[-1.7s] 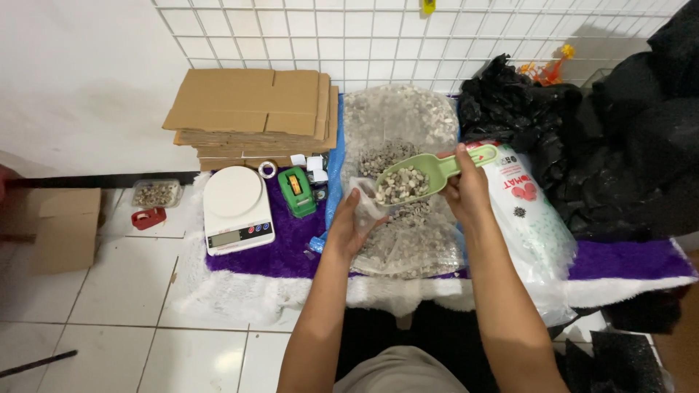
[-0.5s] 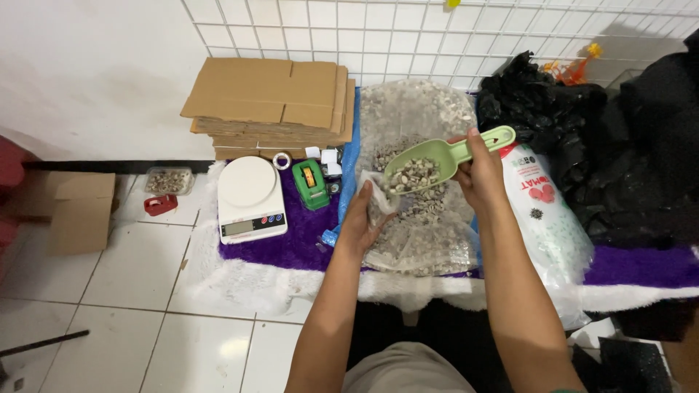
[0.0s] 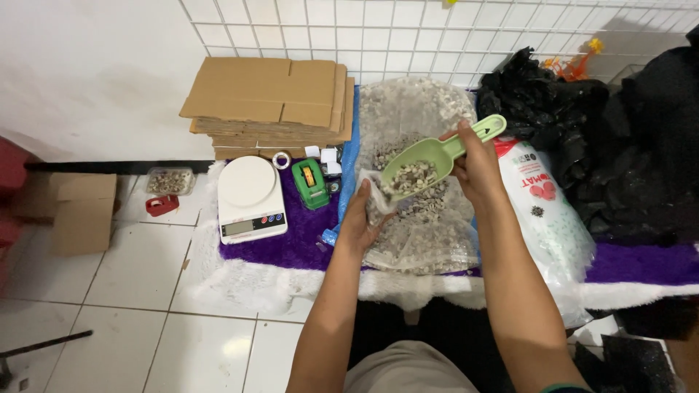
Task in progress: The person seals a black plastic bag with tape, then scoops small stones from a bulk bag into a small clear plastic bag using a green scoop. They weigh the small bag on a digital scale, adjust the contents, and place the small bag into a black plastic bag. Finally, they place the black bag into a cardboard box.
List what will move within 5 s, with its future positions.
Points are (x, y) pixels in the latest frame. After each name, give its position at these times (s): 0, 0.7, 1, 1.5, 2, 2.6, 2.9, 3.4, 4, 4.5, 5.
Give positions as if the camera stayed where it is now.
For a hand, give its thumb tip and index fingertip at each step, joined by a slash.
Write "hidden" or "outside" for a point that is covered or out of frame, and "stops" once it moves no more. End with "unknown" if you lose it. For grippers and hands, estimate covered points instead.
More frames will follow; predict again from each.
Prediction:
small clear plastic bag: (377, 198) (375, 199) (368, 198) (367, 199) (366, 211) (272, 176) (258, 165) (252, 168) (240, 168) (237, 162) (231, 170)
left hand: (366, 175)/(373, 180) (365, 175)/(375, 179) (371, 178)/(371, 180) (345, 174)/(368, 186) (352, 182)/(360, 197) (268, 215)/(242, 206) (275, 228)/(263, 216) (255, 239)/(250, 236) (259, 235)/(262, 251) stops
right hand: (463, 121)/(443, 135) (463, 122)/(443, 134) (486, 128)/(459, 137) (460, 174)/(448, 179) (375, 224)/(381, 199) (290, 174)/(285, 162) (275, 158)/(272, 150) (268, 161)/(266, 156) (256, 160)/(251, 153) (254, 156)/(250, 148) (245, 172)/(251, 124)

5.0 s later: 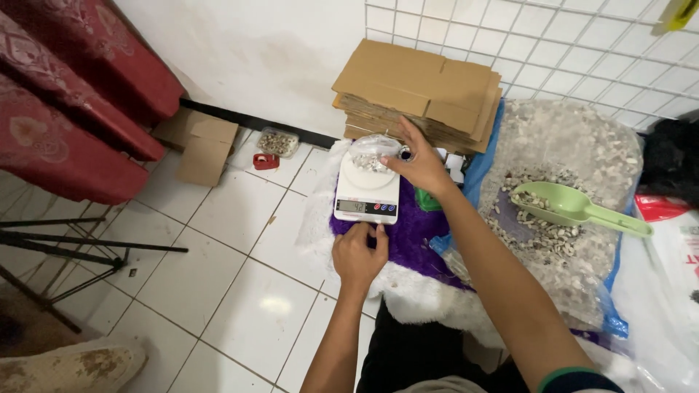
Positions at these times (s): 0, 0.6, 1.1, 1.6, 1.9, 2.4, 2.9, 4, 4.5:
right hand: (384, 162)/(403, 118) (385, 162)/(399, 125) (405, 152)/(410, 142) (530, 214)/(543, 216) (533, 208)/(537, 208) (487, 185)/(489, 185) (381, 136)/(379, 139) (389, 135)/(382, 131) (393, 135)/(390, 131)

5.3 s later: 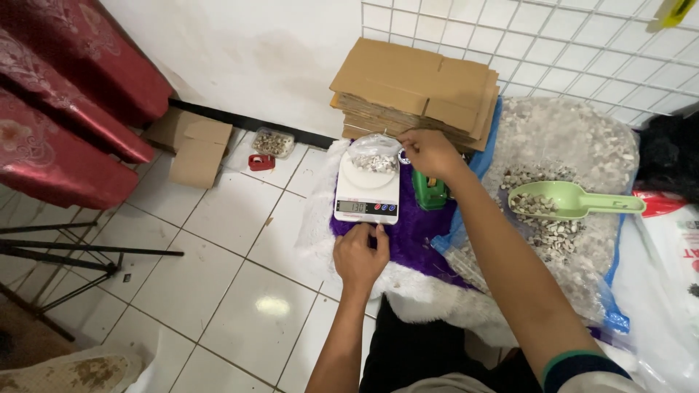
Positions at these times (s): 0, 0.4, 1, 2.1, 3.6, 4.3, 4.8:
small clear plastic bag: (375, 155) (378, 158) (513, 240) (550, 241) (580, 220) (583, 218) (575, 220)
left hand: (380, 227)/(377, 239) (380, 228)/(377, 240) (448, 252)/(440, 236) (540, 226)/(536, 221) (587, 177)/(588, 171) (566, 176)/(567, 170) (525, 233)/(536, 204)
right hand: (409, 146)/(400, 138) (388, 151)/(386, 142) (541, 232)/(523, 222) (581, 238)/(586, 240) (634, 203)/(631, 209) (627, 214)/(636, 204) (692, 232)/(669, 218)

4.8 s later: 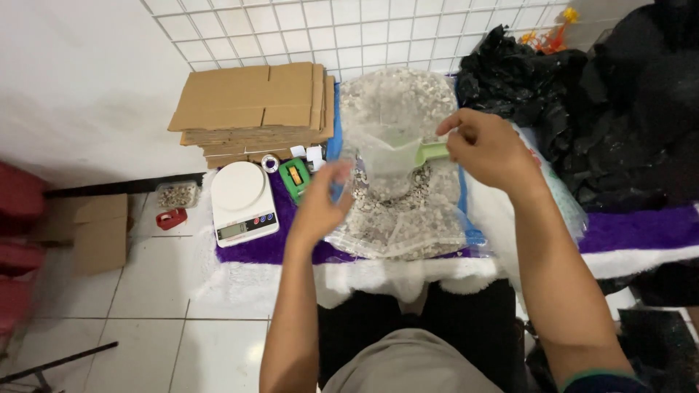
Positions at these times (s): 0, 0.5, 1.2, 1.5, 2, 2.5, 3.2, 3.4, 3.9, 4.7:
small clear plastic bag: (390, 167) (382, 165) (396, 245) (389, 196) (385, 195) (387, 188) (390, 217) (391, 217) (403, 204) (418, 191)
left hand: (350, 195)/(350, 167) (380, 192)/(375, 181) (368, 233)/(376, 225) (377, 217)/(370, 227) (368, 209)/(363, 220) (388, 220)/(392, 213) (391, 241)/(387, 224) (391, 240)/(386, 223) (398, 223)/(392, 199) (408, 202)/(406, 179)
right hand: (454, 145)/(444, 139) (403, 190)/(414, 188) (424, 226)/(411, 225) (413, 219)/(418, 226) (405, 210)/(415, 224) (395, 204)/(399, 202) (399, 240)/(396, 222) (402, 243)/(397, 221) (411, 227)/(416, 208) (426, 208)/(429, 189)

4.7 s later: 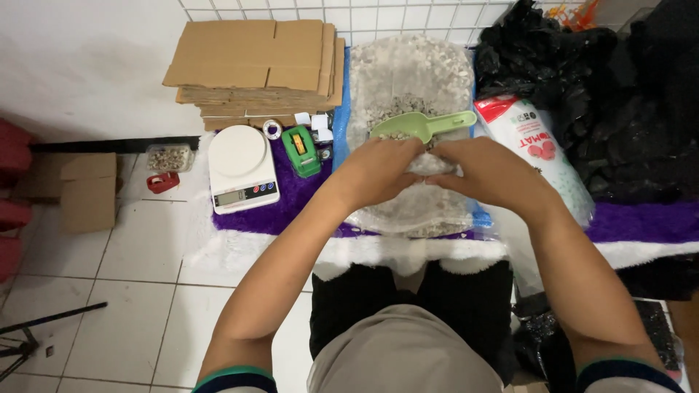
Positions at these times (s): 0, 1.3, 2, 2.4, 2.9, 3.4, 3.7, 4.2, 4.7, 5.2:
small clear plastic bag: (427, 166) (393, 200) (395, 206) (398, 211) (400, 217) (397, 223) (402, 202) (405, 196) (407, 190) (411, 184)
left hand: (416, 177)/(415, 153) (385, 207)/(388, 193) (384, 219)/(384, 199) (383, 224)/(381, 210) (394, 232)/(393, 205) (393, 243)/(389, 217) (392, 198)/(395, 183) (400, 182)/(397, 183) (401, 196)/(394, 189) (405, 195)/(400, 171)
right hand: (435, 185)/(439, 165) (405, 212)/(397, 191) (409, 219)/(409, 206) (409, 222)/(411, 205) (409, 232)/(410, 214) (406, 236)/(403, 216) (400, 214)/(409, 204) (411, 187)/(421, 189) (407, 196)/(421, 192) (417, 194)/(428, 186)

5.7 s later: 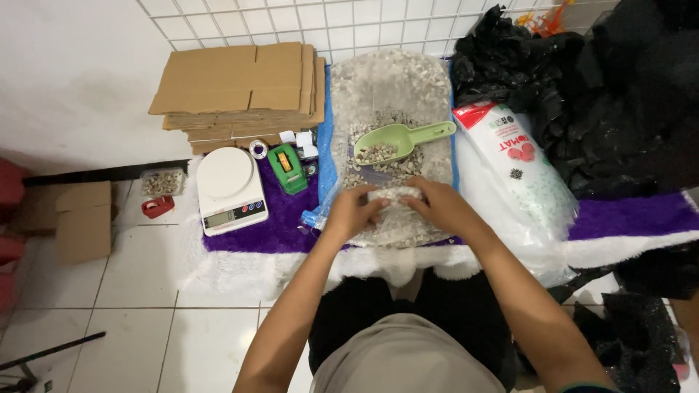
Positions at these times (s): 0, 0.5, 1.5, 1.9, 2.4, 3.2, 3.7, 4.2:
black plastic bag: (486, 71) (486, 71) (504, 43) (468, 101) (428, 142) (410, 138) (420, 139) (364, 148)
left hand: (390, 205)/(382, 191) (392, 206)/(381, 186) (374, 202)/(370, 186) (417, 164)/(422, 162) (392, 133)/(399, 138) (377, 166)/(356, 166) (372, 140)/(369, 135) (319, 137)/(316, 137)
right hand: (404, 201)/(405, 187) (476, 111)/(480, 94) outside (522, 38)/(507, 50) (441, 148)/(438, 129) (449, 137)/(432, 137) (410, 206)/(406, 177) (396, 219)/(401, 197)

